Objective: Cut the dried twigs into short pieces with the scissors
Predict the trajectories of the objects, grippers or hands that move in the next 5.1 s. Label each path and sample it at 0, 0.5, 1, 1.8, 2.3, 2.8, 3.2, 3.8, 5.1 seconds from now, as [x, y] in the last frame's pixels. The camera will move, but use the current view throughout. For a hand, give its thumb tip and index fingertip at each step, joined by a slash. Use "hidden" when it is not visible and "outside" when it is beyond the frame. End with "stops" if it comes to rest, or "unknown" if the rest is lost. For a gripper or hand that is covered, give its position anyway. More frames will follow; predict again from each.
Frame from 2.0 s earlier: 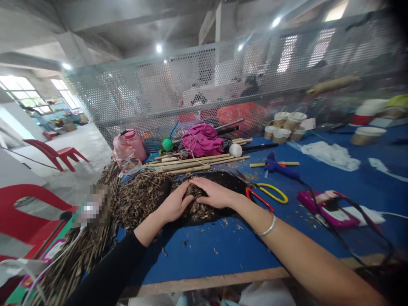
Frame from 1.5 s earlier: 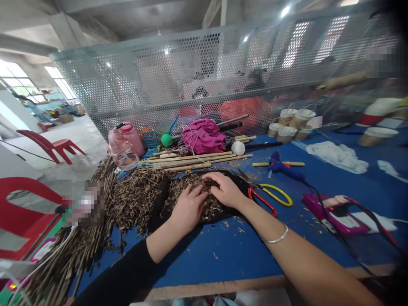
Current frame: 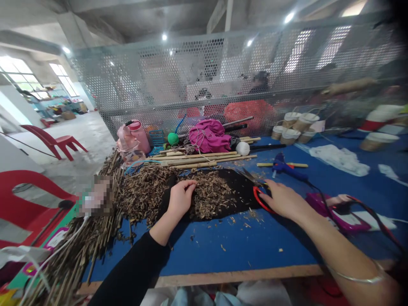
red and yellow handled scissors: [259, 188] [266, 197] [232, 214] [238, 210] [260, 222] [232, 207] [235, 210] [254, 220] [238, 207]
left hand: [194, 185]/[197, 184] [196, 185]/[196, 183] [201, 188]/[192, 189] [198, 187]/[198, 184] [199, 191]/[202, 184] [200, 196]/[209, 193] [199, 192]/[204, 186] [201, 200]/[194, 179] [198, 192]/[198, 179]
right hand: [260, 193]/[263, 184] [259, 201]/[260, 186] [218, 215]/[222, 205] [225, 209]/[232, 218] [243, 194]/[241, 221] [219, 181]/[220, 210] [219, 188]/[224, 209] [238, 190]/[237, 222] [222, 185]/[226, 208]

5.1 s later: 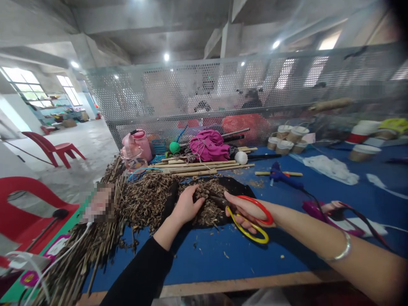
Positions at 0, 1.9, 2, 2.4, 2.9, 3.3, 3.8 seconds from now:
red and yellow handled scissors: [240, 212] [248, 205] [249, 201] [278, 199] [253, 197] [266, 200] [255, 184]
small pile of cut dried twigs: [208, 204] [216, 202] [218, 202] [207, 201] [207, 201] [207, 201] [220, 207]
left hand: [200, 198]/[200, 185] [209, 194]/[208, 186] [209, 193]/[211, 186] [181, 199]/[184, 194] [184, 216]/[185, 215] [199, 211]/[200, 213] [224, 193]/[230, 197]
right hand: [224, 191]/[228, 214] [229, 188]/[240, 211] [228, 189]/[244, 209] [259, 195]/[267, 204] [253, 197]/[250, 192] [261, 194]/[259, 189] [248, 182]/[249, 175]

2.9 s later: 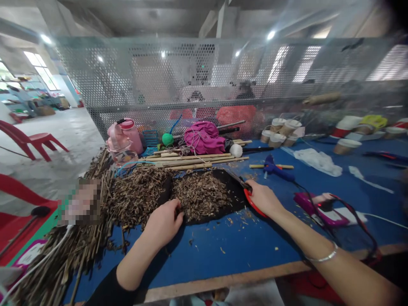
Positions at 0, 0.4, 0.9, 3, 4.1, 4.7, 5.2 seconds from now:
red and yellow handled scissors: [248, 191] [261, 194] [252, 178] [239, 189] [239, 190] [242, 187] [257, 177]
small pile of cut dried twigs: [200, 196] [200, 196] [215, 202] [206, 202] stops
left hand: [180, 214]/[180, 213] [196, 209]/[196, 210] [221, 189]/[227, 193] [155, 274]/[151, 256] [208, 184]/[204, 188] unknown
right hand: [248, 192]/[245, 186] [257, 189]/[255, 183] [245, 176]/[246, 169] [231, 187]/[231, 178] [229, 189]/[231, 178] [232, 184]/[234, 178] [248, 174]/[250, 168]

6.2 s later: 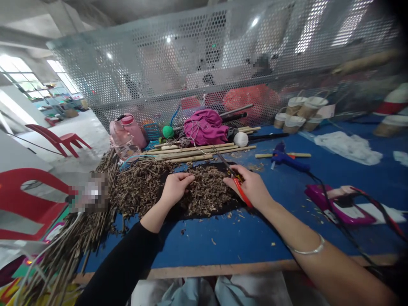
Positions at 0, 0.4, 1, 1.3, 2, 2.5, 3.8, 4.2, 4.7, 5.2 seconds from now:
red and yellow handled scissors: [235, 180] [229, 180] [208, 185] [210, 188] [211, 184] [205, 193] [211, 193] [236, 169] [241, 170] [227, 176]
left hand: [195, 177]/[194, 179] [184, 169]/[186, 182] [197, 185]/[195, 184] [200, 187]/[198, 188] [197, 188]/[201, 187] [189, 178]/[193, 179] [190, 182]/[191, 184] [204, 167]/[208, 166] [210, 173]/[215, 174] [192, 169]/[188, 176]
right hand: [224, 179]/[228, 169] [218, 179]/[221, 170] [199, 184]/[199, 174] [199, 183]/[199, 175] [200, 181]/[202, 173] [194, 203]/[195, 178] [198, 200]/[203, 186] [223, 168]/[226, 160] [228, 166]/[231, 158] [213, 176]/[219, 164]

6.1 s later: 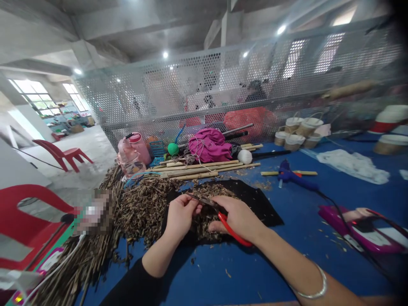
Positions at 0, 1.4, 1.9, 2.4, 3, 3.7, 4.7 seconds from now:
red and yellow handled scissors: [222, 216] [254, 183] [256, 182] [247, 194] [239, 211] [243, 212] [263, 194]
left hand: [201, 198]/[198, 201] [214, 188]/[219, 187] [222, 184]/[222, 188] [202, 188]/[203, 196] [208, 197]/[211, 203] [205, 201]/[204, 205] [191, 204]/[199, 203]
right hand: [208, 226]/[211, 207] [238, 186]/[237, 180] [239, 187]/[239, 180] [230, 201]/[230, 189] [222, 228]/[215, 198] [228, 221]/[227, 210] [248, 194]/[259, 195]

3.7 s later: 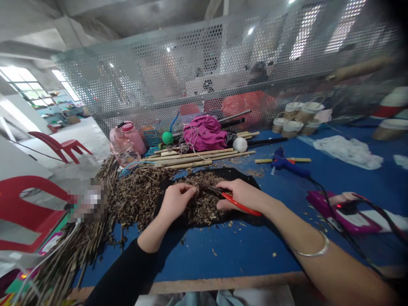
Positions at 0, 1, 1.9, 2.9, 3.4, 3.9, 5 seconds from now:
red and yellow handled scissors: [226, 197] [252, 180] [248, 184] [253, 181] stops
small pile of cut dried twigs: [204, 202] [204, 202] [211, 199] [212, 197] [204, 202] [205, 199] [202, 201]
left hand: [195, 188]/[195, 192] [183, 191]/[191, 190] [206, 200]/[214, 187] [197, 191]/[181, 175] [195, 171]/[199, 173] [196, 178]/[192, 166] [196, 177]/[201, 182]
right hand: [216, 206]/[216, 196] [238, 181]/[250, 181] [233, 183]/[245, 180] [231, 184]/[238, 168] [202, 176]/[198, 176] [209, 175]/[205, 167] [200, 179]/[198, 182]

